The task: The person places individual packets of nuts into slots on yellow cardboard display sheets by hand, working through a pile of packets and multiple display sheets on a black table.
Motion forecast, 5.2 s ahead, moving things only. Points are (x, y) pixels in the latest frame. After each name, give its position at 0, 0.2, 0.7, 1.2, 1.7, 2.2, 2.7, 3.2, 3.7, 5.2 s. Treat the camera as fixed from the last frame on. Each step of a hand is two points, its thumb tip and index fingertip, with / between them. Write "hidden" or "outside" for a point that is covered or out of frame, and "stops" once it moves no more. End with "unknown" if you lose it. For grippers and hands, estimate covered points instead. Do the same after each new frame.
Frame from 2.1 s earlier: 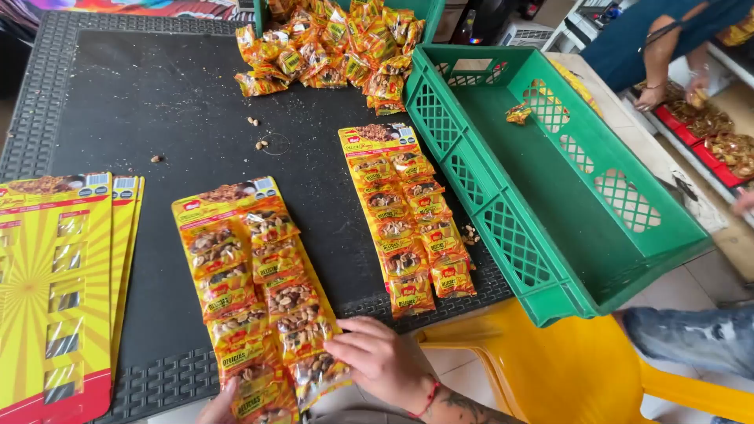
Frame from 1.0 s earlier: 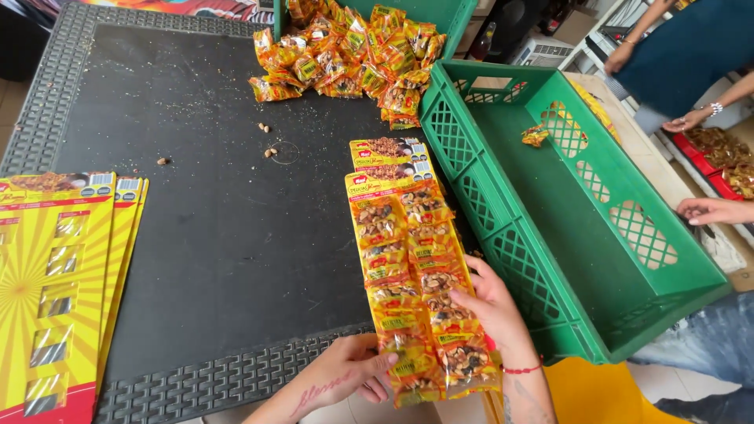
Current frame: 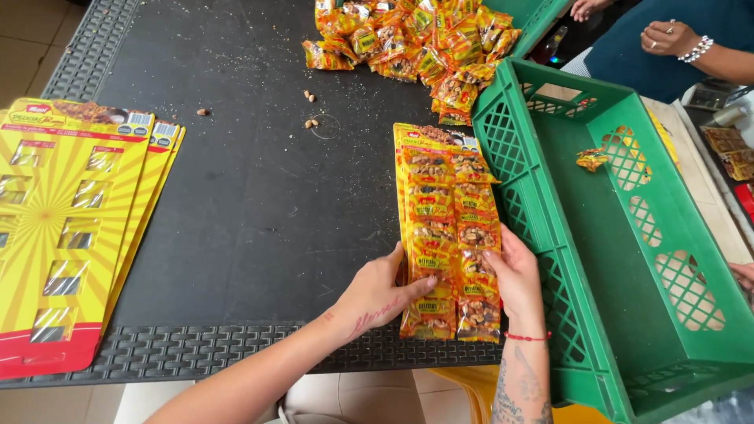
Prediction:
yellow display sheet filled with nut packets: (448, 232) (448, 215) (438, 213) stops
yellow slotted cardboard display sheet: (49, 230) (49, 230) (49, 230) (93, 238) (42, 222) (8, 233) (71, 212) (33, 208) outside (231, 213)
left hand: (448, 284)/(405, 248) (442, 255)/(404, 227) (246, 166)/(238, 138) (62, 132)/(33, 104) outside outside outside unknown
right hand: (482, 252)/(497, 221) (479, 234)/(494, 202) (468, 229)/(490, 207) (191, 181)/(182, 146) (165, 173)/(157, 136) (131, 133)/(121, 110) (138, 233)/(115, 176) (143, 219)/(117, 169) (84, 161)/(91, 141) (270, 324)/(282, 275)

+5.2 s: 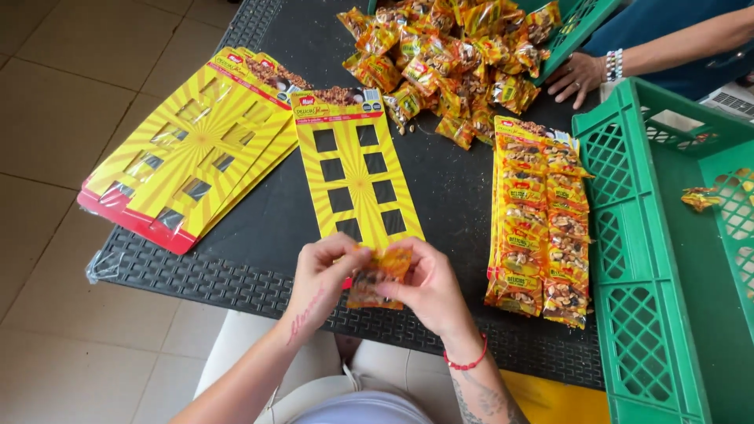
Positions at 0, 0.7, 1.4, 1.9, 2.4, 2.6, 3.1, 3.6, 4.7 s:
small orange nut packet: (379, 280) (359, 284) (359, 300) stops
small orange nut packet: hidden hidden (441, 148) (355, 255) (350, 244) (353, 263) stops
small orange nut packet: hidden hidden hidden hidden hidden (460, 109) (344, 207) (356, 242) (347, 229)
left hand: (366, 251)/(369, 258) (339, 262)/(329, 268) (383, 309)/(380, 264) (343, 226)/(345, 228) (357, 246)/(350, 220) (384, 283)/(373, 250) (349, 215)/(359, 213) (340, 230)/(343, 235) (385, 254)/(367, 210)
right hand: (372, 291)/(387, 249) (361, 250)/(373, 254) (451, 153)/(464, 142) (366, 233)/(365, 214) (400, 183)/(399, 176) (437, 148)/(437, 127) (380, 239)/(376, 229) (375, 254)/(383, 244) (407, 136)/(413, 117)

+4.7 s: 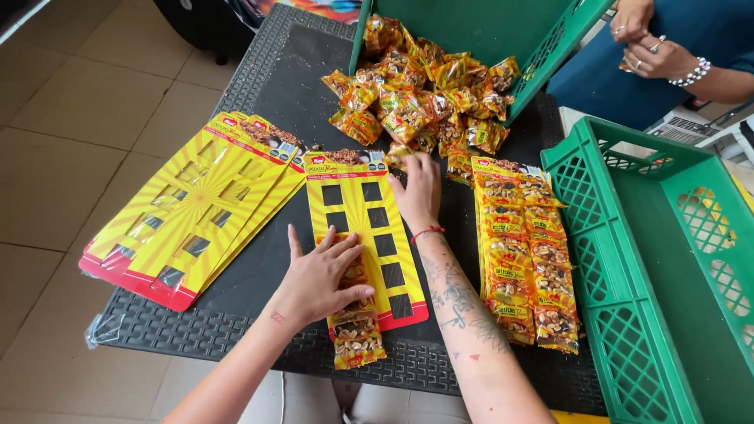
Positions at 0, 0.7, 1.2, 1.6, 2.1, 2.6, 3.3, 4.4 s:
small orange nut packet: (403, 157) (383, 204) (384, 206) (363, 190) (335, 230) (336, 234) (333, 226) (333, 226)
small orange nut packet: hidden hidden hidden hidden hidden (412, 117) (328, 180) (328, 195)
left hand: (380, 291)/(361, 249) (382, 226)/(372, 203) (369, 221)/(366, 204) (347, 189)/(349, 187) (329, 214)/(326, 213) (349, 220)/(347, 217) (328, 167)/(322, 174) (356, 202)/(343, 184)
right hand: (392, 176)/(396, 159) (382, 199)/(385, 201) (406, 188)/(398, 196) (381, 210)/(385, 199) (349, 209)/(355, 192) (404, 154)/(409, 140) (354, 177)/(355, 168) (411, 163)/(411, 155)

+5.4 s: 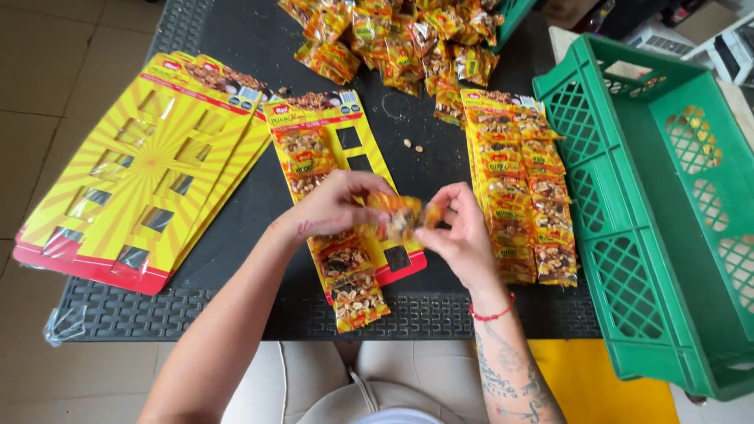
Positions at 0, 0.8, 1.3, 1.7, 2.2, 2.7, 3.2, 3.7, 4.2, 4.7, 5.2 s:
small orange nut packet: (401, 217) (404, 276) (405, 287) stops
small orange nut packet: (329, 60) (329, 60) (329, 60) (423, 158) (400, 270) (391, 237) (395, 250) stops
small orange nut packet: hidden hidden hidden hidden hidden hidden (329, 45) (333, 85) (408, 220) (391, 241) (377, 214)
left hand: (392, 222)/(399, 201) (382, 247)/(404, 210) (331, 113)/(334, 118) (395, 178)/(399, 178) (391, 263)/(388, 258) (364, 202)/(356, 192) (341, 82)/(346, 68) (341, 87)/(316, 89) (403, 199)/(424, 188) (403, 249)/(400, 237) (347, 186)/(347, 168)
right hand: (413, 231)/(435, 200) (403, 248)/(408, 240) (383, 279)/(379, 247) (459, 243)/(424, 228) (399, 264)/(397, 253) (391, 219)/(392, 202) (395, 259)/(390, 236) (402, 248)/(398, 238) (427, 218)/(421, 203) (405, 233)/(406, 220) (398, 152)/(396, 149)

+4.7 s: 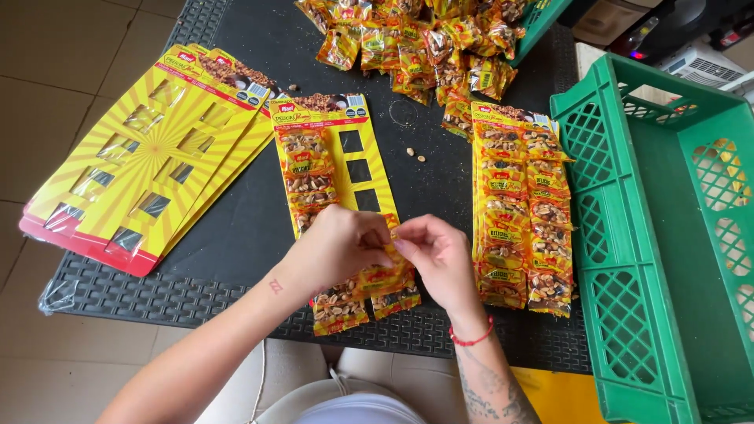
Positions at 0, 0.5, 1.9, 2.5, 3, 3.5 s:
small orange nut packet: (379, 247) (380, 226) stops
small orange nut packet: hidden hidden (358, 176) (387, 200) stops
left hand: (389, 257)/(387, 245) (347, 188)/(349, 170) (342, 156)/(345, 142) (365, 181)/(360, 174) (301, 132)/(298, 108) (338, 172)/(347, 154)
right hand: (393, 241)/(395, 229) (401, 158)/(399, 156) (363, 164)/(367, 158) (431, 119)/(439, 107) (529, 307)/(542, 296) (530, 318)/(566, 307)

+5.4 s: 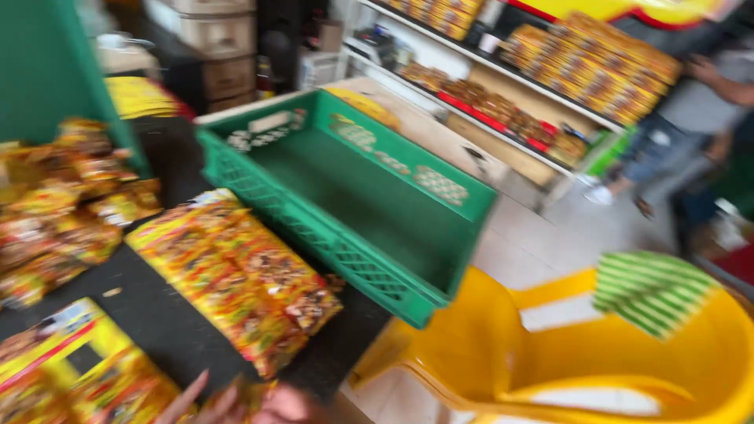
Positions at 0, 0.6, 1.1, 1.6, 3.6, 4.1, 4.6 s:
yellow slotted cardboard display sheet: (88, 395) (88, 395) (88, 395) (88, 395) (184, 303) (242, 272) (242, 274)
small orange nut packet: (242, 403) (234, 359) (195, 415) (106, 366) hidden hidden hidden
left hand: (204, 380)/(227, 362) outside outside outside unknown
right hand: (270, 409)/(254, 384) (248, 357)/(248, 338) (222, 400)/(213, 397) (106, 341)/(101, 344) (273, 326)/(257, 276) (294, 272)/(296, 241) (233, 344)/(224, 278)

